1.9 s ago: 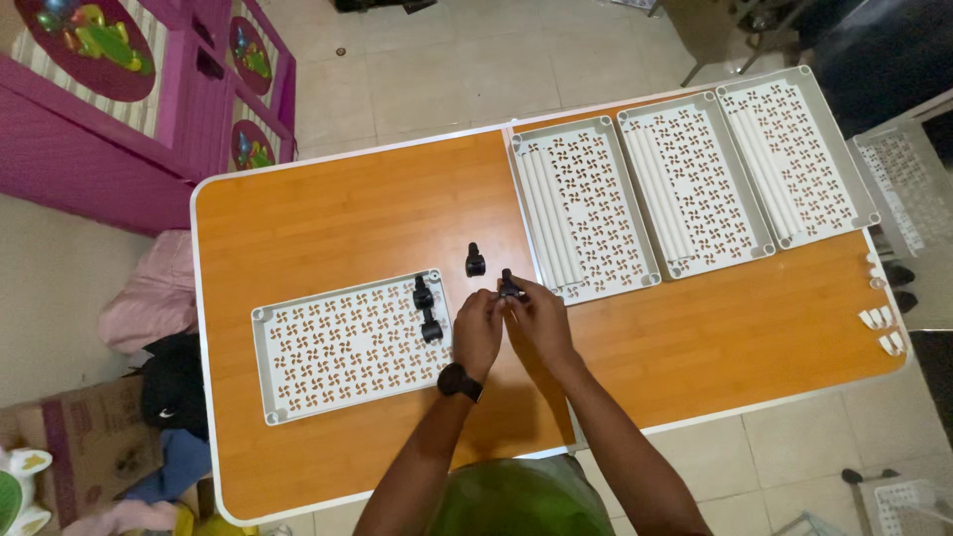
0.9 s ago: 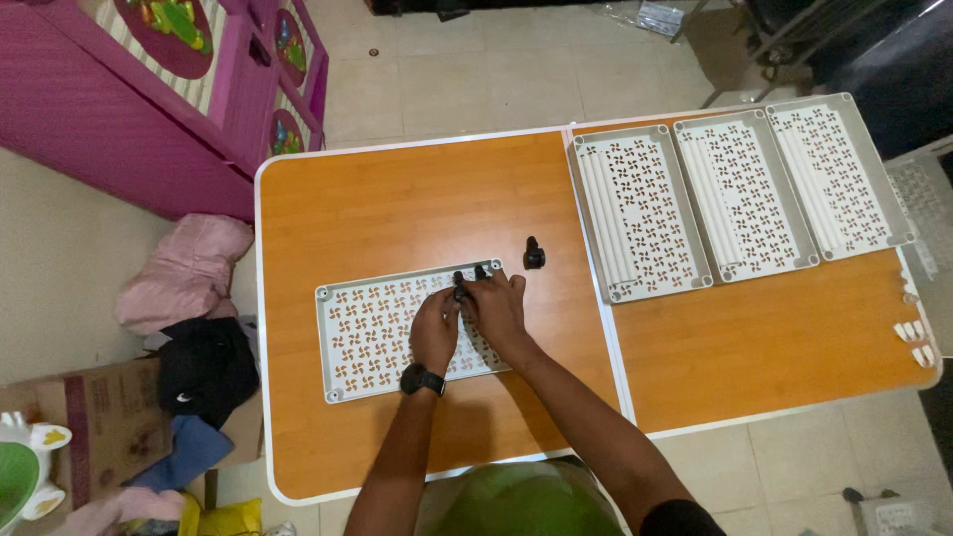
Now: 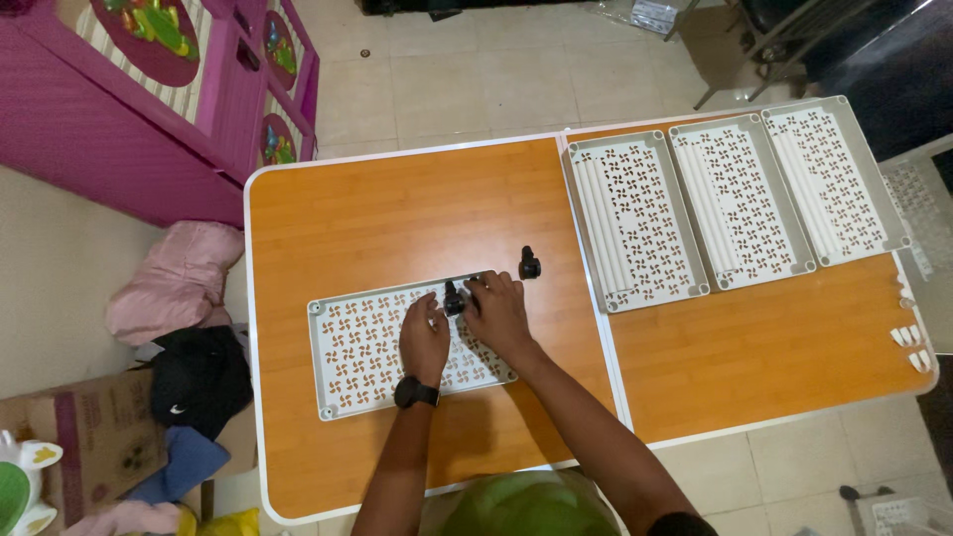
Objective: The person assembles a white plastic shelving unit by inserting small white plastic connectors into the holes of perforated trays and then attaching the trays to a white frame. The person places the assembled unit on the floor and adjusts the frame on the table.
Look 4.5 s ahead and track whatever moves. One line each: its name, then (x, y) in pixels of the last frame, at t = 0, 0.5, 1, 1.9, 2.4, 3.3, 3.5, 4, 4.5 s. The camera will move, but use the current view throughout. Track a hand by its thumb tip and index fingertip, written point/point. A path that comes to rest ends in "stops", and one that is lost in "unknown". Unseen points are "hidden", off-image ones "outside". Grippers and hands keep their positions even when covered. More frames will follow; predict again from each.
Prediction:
black caster wheel: (529, 264) (532, 261) (541, 264) (460, 327) (460, 325) (465, 327) (465, 327) (465, 327) hidden
left hand: (437, 309)/(432, 292) (526, 277)/(525, 257) (540, 271)/(538, 257) (460, 343)/(455, 327) (460, 343)/(453, 325) (374, 354)/(363, 339) (448, 308)/(445, 296) (591, 164)/(589, 163) (606, 127)/(608, 122)
right hand: (470, 307)/(468, 285) (545, 270)/(545, 246) (548, 270)/(549, 251) (466, 340)/(464, 324) (466, 337)/(465, 314) (570, 334)/(573, 319) (613, 330)/(612, 329) (663, 291)/(661, 305) (667, 289)/(659, 308)

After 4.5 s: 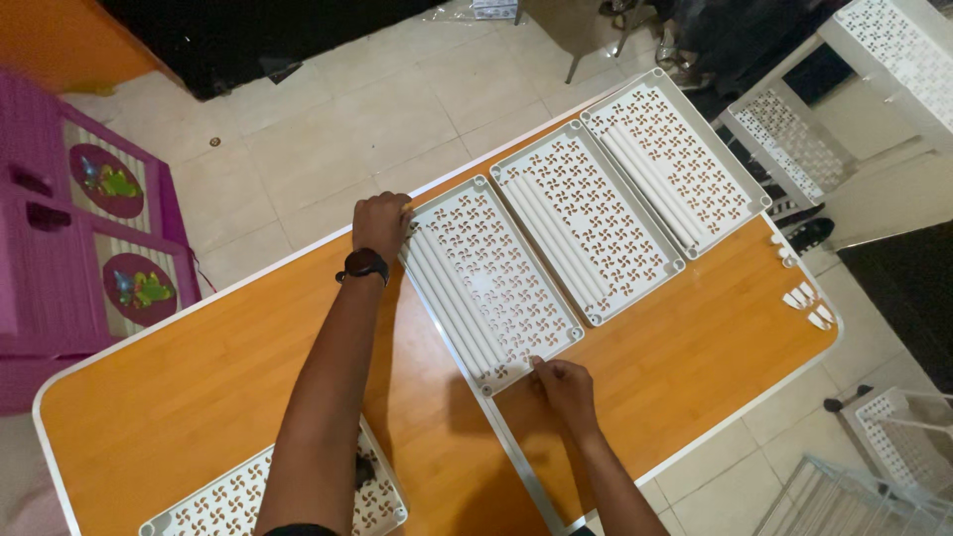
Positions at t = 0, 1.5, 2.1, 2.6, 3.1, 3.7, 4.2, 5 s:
white perforated tray with rods: (488, 284) (257, 522) outside (251, 526) (253, 525) (267, 517) (298, 494) (413, 425)
left hand: (408, 211)/(409, 205) outside outside outside outside outside outside (292, 522)/(324, 518)
right hand: (536, 359)/(535, 382) (374, 476)/(393, 471) (340, 475)/(356, 475) (332, 466)/(349, 466) (334, 467)/(351, 466) (351, 465)/(375, 444) (398, 434)/(403, 439) (520, 372)/(520, 395)

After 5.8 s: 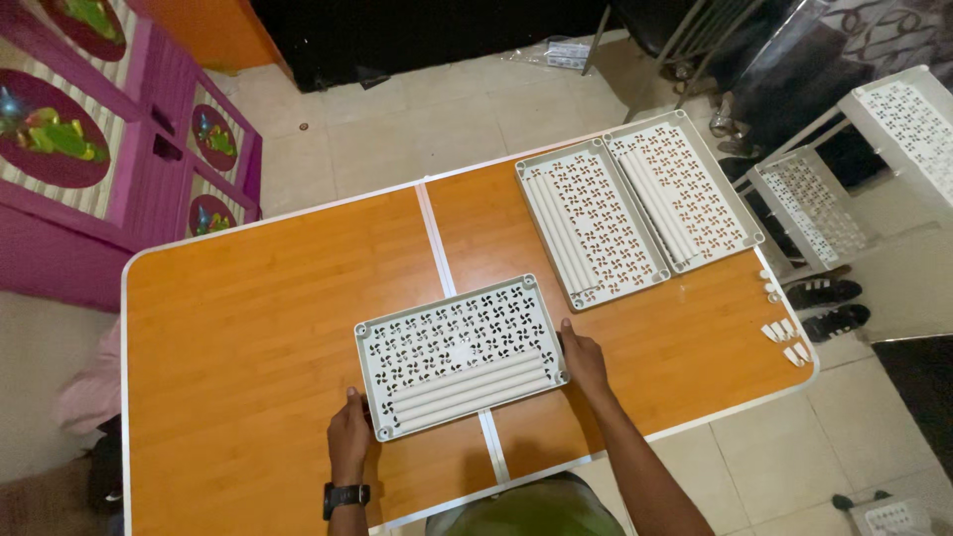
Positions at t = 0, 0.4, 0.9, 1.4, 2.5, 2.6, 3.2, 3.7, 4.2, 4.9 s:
white perforated tray with rods: (591, 223) (591, 223) (591, 223) (599, 231) (579, 221) (566, 228) (488, 305) (476, 349) stops
left hand: (352, 390)/(369, 402) (340, 348)/(341, 346) (516, 196)/(510, 193) (567, 152)/(565, 144) (502, 149)/(513, 144) (484, 161)/(489, 161) (370, 297)/(375, 290) (356, 386)/(358, 373) (367, 401)/(368, 385) (372, 397)/(368, 389)
right hand: (566, 323)/(558, 338) (603, 318)/(583, 330) (639, 296)/(631, 305) (644, 293)/(639, 311) (673, 256)/(679, 273) (665, 259)/(670, 272) (592, 297)/(603, 309) (564, 316)/(573, 321) (555, 310)/(560, 311) (554, 308)/(560, 316)

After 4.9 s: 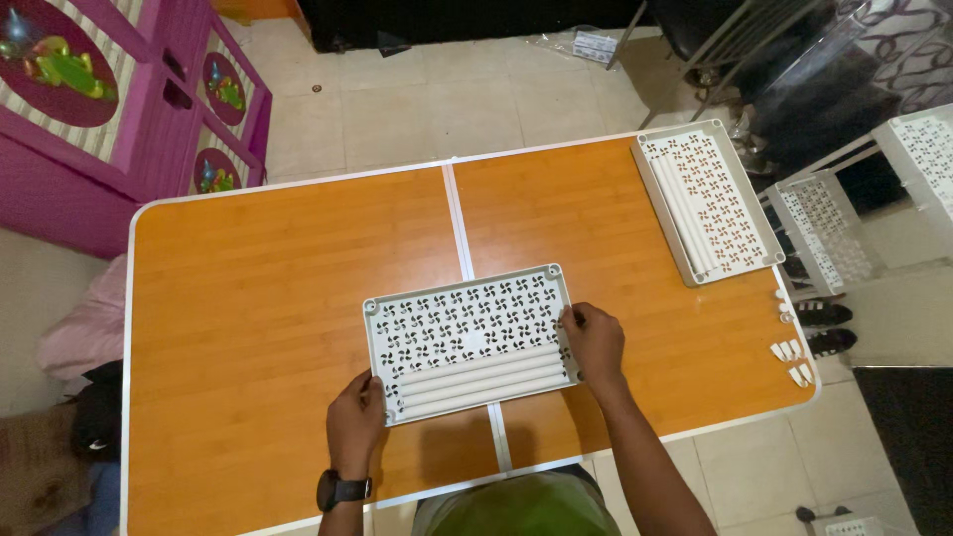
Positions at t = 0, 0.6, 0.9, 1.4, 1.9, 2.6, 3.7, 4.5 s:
white perforated tray with rods: (707, 203) (707, 203) (707, 203) (707, 203) (707, 203) (707, 216) (758, 190) (742, 198)
left hand: (377, 377)/(372, 369) (383, 380)/(385, 374) (381, 380)/(382, 378) (379, 343)/(360, 338) (600, 246)/(591, 223) (667, 153)/(667, 128) (708, 181)/(708, 154) (677, 160)/(677, 129)
right hand: (566, 307)/(569, 316) (569, 307)/(572, 303) (568, 307)/(573, 306) (610, 316)/(601, 329) (701, 315)/(688, 322) (752, 291)/(744, 305) (747, 288)/(741, 301) (756, 270)/(749, 286)

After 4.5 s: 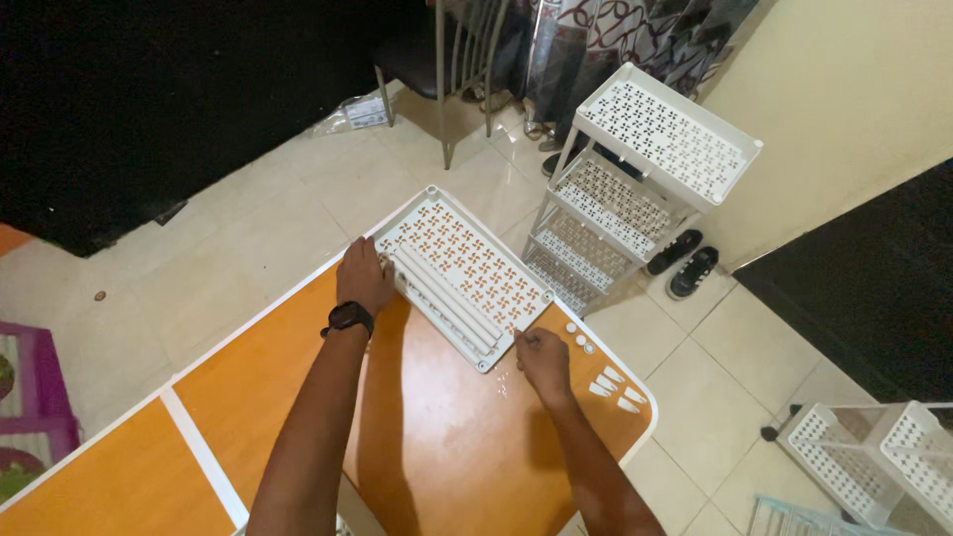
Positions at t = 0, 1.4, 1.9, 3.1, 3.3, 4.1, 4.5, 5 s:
white perforated tray with rods: (459, 277) (385, 324) (226, 532) outside outside outside outside outside
left hand: (390, 264)/(370, 238) (250, 352)/(257, 325) outside outside outside outside outside outside
right hand: (516, 333)/(521, 350) (494, 350)/(497, 332) (400, 450)/(400, 418) (325, 532)/(328, 514) (330, 534)/(322, 498) outside/(323, 501) (338, 522)/(335, 488) (396, 470)/(369, 479)

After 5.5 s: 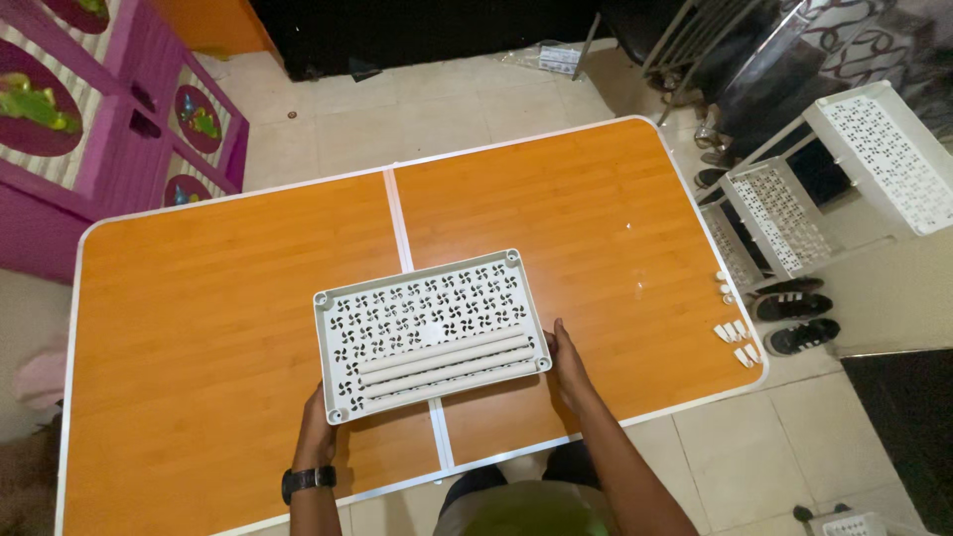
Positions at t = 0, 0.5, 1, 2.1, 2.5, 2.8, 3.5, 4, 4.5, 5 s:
white perforated tray with rods: (430, 333) (514, 314) (564, 310) (610, 295) stops
small white plastic cap: (721, 277) (721, 277) (721, 277) (727, 274) (736, 268) (755, 261) (641, 264) (631, 268) stops
left hand: (328, 377)/(347, 371) (406, 352)/(420, 349) (454, 352)/(462, 349) (692, 266)/(684, 255) (738, 271)/(740, 256) (744, 271)/(748, 252) (626, 280)/(636, 261) (614, 277)/(621, 265) (631, 270)/(633, 254) (744, 288)/(759, 260)
right hand: (558, 322)/(523, 330) (638, 313)/(598, 314) (693, 299)/(650, 301) (728, 277)/(729, 270) (737, 273)/(737, 266) (752, 269)/(757, 255) (638, 275)/(640, 259) (629, 277)/(627, 266) (708, 261)/(709, 246) (743, 287)/(743, 278)

